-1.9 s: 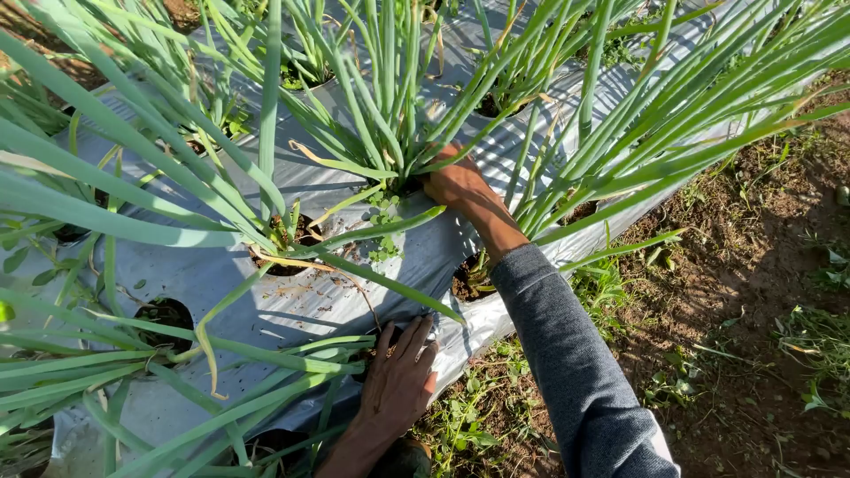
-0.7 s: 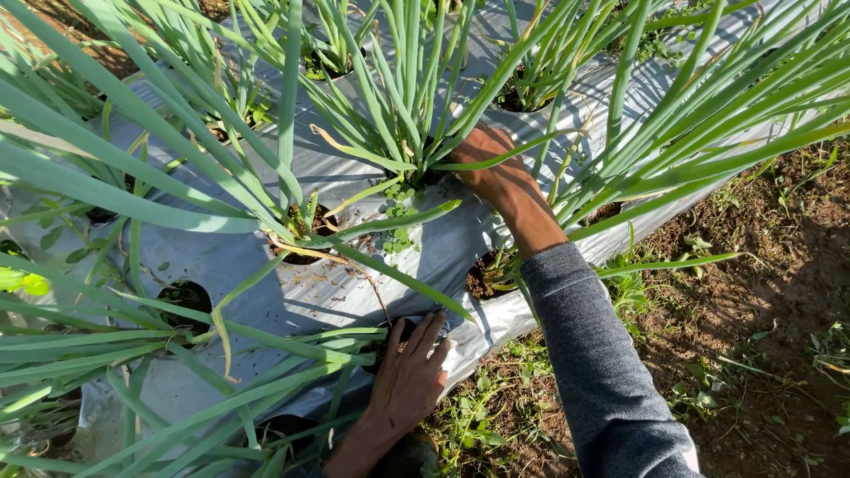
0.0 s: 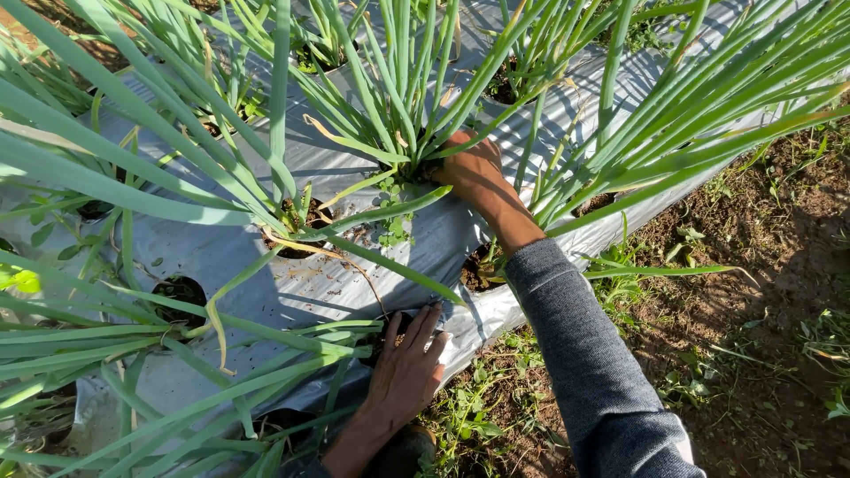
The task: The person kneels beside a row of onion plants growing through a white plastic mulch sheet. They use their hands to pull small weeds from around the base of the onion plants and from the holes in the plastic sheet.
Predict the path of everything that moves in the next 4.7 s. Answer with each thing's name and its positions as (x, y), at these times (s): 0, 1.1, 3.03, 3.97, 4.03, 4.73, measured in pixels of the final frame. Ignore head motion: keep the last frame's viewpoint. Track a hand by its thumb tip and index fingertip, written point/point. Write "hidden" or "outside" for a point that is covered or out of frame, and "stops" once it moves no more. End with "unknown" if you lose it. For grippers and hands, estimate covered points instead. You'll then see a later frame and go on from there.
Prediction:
leafy green weed clump: (393, 210) (395, 195) (428, 172) (435, 168) stops
right hand: (442, 165)/(451, 161) (405, 194)/(410, 173) (458, 147)/(458, 157) (463, 142)/(465, 159) (467, 136)/(468, 155) (454, 153)/(464, 165)

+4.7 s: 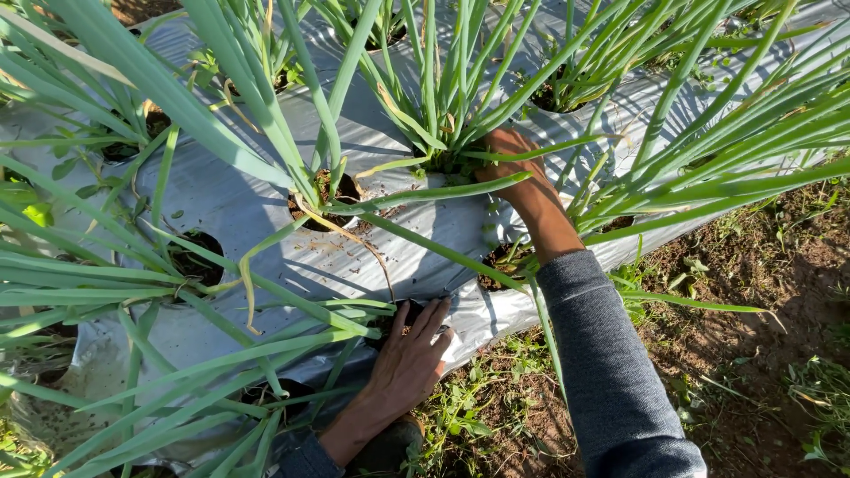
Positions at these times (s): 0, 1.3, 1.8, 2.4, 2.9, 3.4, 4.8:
leafy green weed clump: (467, 165) (509, 132) (501, 138) (428, 175) (401, 170) (421, 161) (765, 352)
left hand: (433, 364)/(449, 333) (433, 365)/(449, 335) (435, 365)/(449, 334) (432, 364)/(446, 334) (432, 367)/(445, 341) (429, 366)/(445, 338) (515, 425)/(526, 410)
right hand: (486, 151)/(495, 164) (520, 131)/(527, 124) (510, 140)/(519, 114) (449, 194)/(436, 173) (423, 151)/(428, 172) (427, 168)/(426, 145) (734, 351)/(731, 342)

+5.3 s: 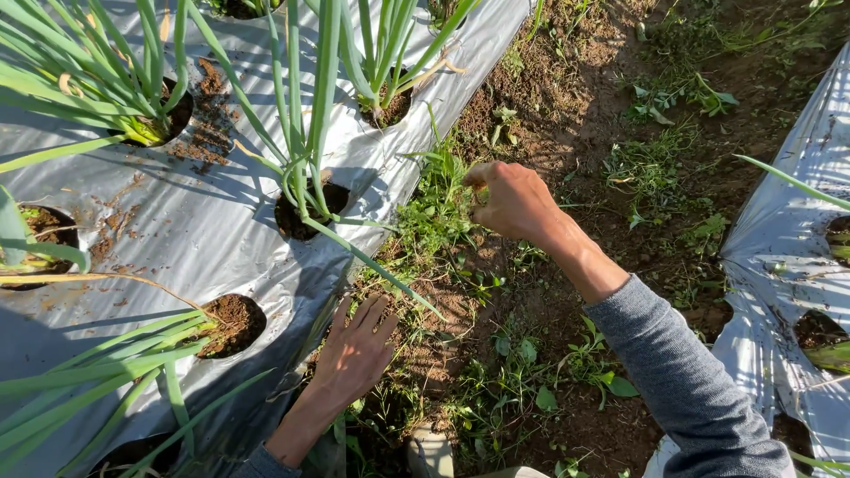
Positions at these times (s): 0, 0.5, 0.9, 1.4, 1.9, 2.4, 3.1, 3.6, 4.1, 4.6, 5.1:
left hand: (392, 341)/(396, 317) (356, 317)/(361, 296) (327, 353)/(320, 315) (278, 356)/(279, 329) (272, 359)/(272, 337) (286, 361)/(287, 334) (399, 348)/(401, 330) (310, 311)/(304, 289) (57, 398)/outside (53, 411)/outside (51, 417)/outside
right hand: (471, 211)/(463, 181) (424, 209)/(418, 206) (126, 222)/(115, 210) (72, 190)/(99, 194) (74, 192)/(57, 195) (59, 200)/(50, 202) (446, 216)/(447, 206) (348, 248)/(337, 226) outside outside outside

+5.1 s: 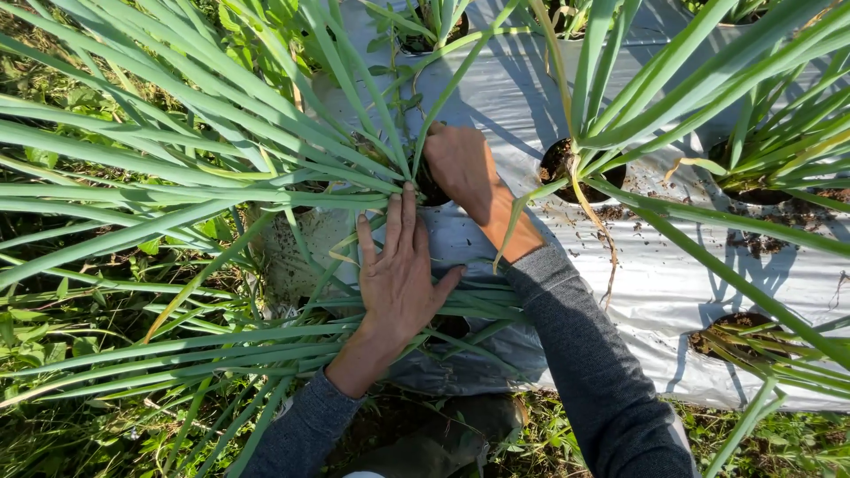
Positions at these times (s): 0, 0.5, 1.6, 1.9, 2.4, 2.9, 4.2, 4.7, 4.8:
thin trailing weed with small leaves: (406, 104) (413, 109) (438, 150) (476, 137) (478, 126) (530, 187) outside hidden hidden
left hand: (466, 268)/(416, 221) (467, 270)/(419, 222) (467, 269)/(420, 221) (468, 272)/(421, 223) (468, 271)/(421, 224) (491, 276)/(470, 232) outside outside outside
right hand: (430, 151)/(429, 154) (432, 174)/(434, 170) (454, 172)/(446, 169) (486, 153)/(484, 166) (486, 149)/(474, 147) (537, 213)/(528, 216) outside outside outside

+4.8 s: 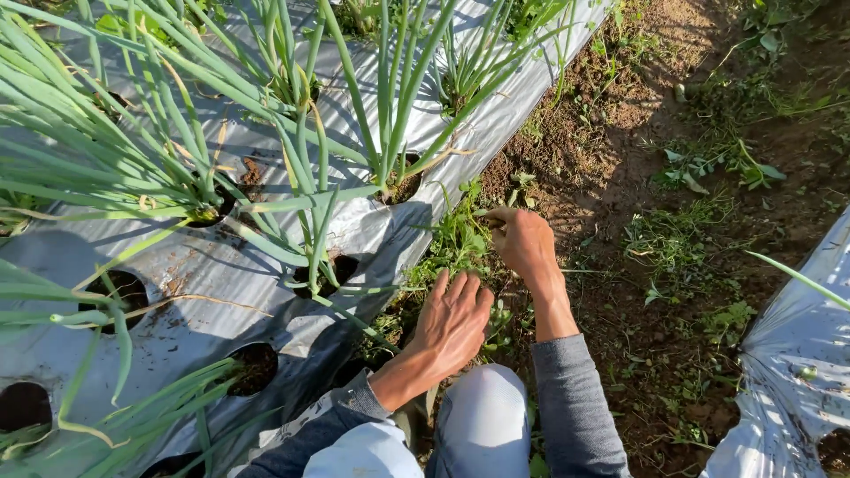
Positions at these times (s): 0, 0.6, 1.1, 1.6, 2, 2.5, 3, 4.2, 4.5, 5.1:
small green weed sprigs: hidden hidden (392, 162) (385, 165) (380, 168) (390, 163) (385, 166) (420, 179) hidden hidden
left hand: (475, 330)/(485, 294) (456, 229)/(460, 199) (396, 197)/(389, 164) (390, 213)/(389, 175) (386, 217)/(391, 170) (382, 223)/(392, 176) (382, 225)/(388, 180) (379, 200)/(409, 159) (407, 216)/(435, 195) (384, 207)/(378, 196)
right hand: (496, 234)/(485, 222) (423, 203)/(414, 196) (427, 185)/(400, 168) (395, 166)/(378, 150) (387, 165)/(380, 164) (408, 158)/(401, 150) (397, 159)/(397, 159) (403, 193)/(408, 182) (398, 186)/(400, 189) (384, 225)/(380, 218)

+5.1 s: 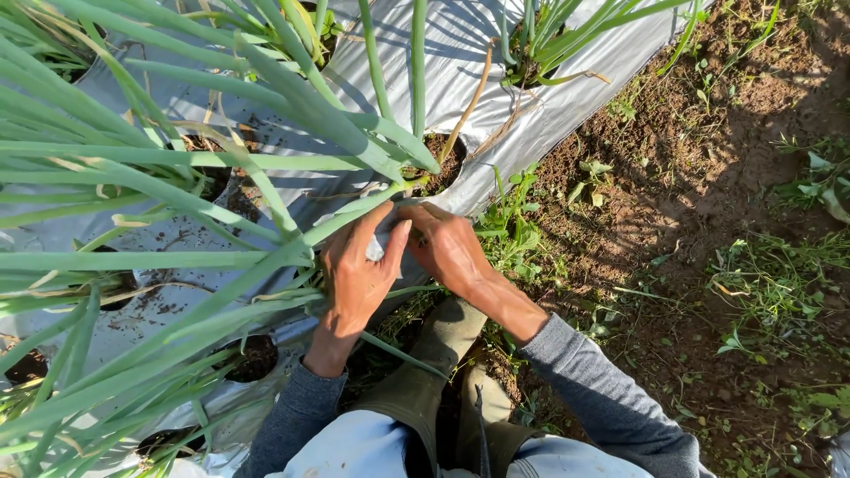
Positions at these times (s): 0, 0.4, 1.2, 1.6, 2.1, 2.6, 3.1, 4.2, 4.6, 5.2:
small green weed sprigs: hidden hidden hidden hidden (457, 179) (461, 180) (445, 154) (589, 184) hidden hidden
left hand: (403, 224)/(396, 210) (385, 186)/(396, 176) (381, 221)/(392, 206) (395, 231)/(400, 214) (422, 240)/(430, 226) (441, 252)/(444, 248) (438, 255)/(440, 250) (489, 270)/(493, 267) (496, 261)/(498, 259) (536, 193)/(540, 192)
right hand: (404, 232)/(401, 221) (406, 198)/(402, 175) (399, 196)/(395, 189) (392, 182)/(396, 180) (455, 180)/(452, 174) (457, 143)/(443, 135) (456, 124)/(436, 125) (590, 202)/(582, 174) (547, 151)/(552, 154) (520, 66)/(514, 81)

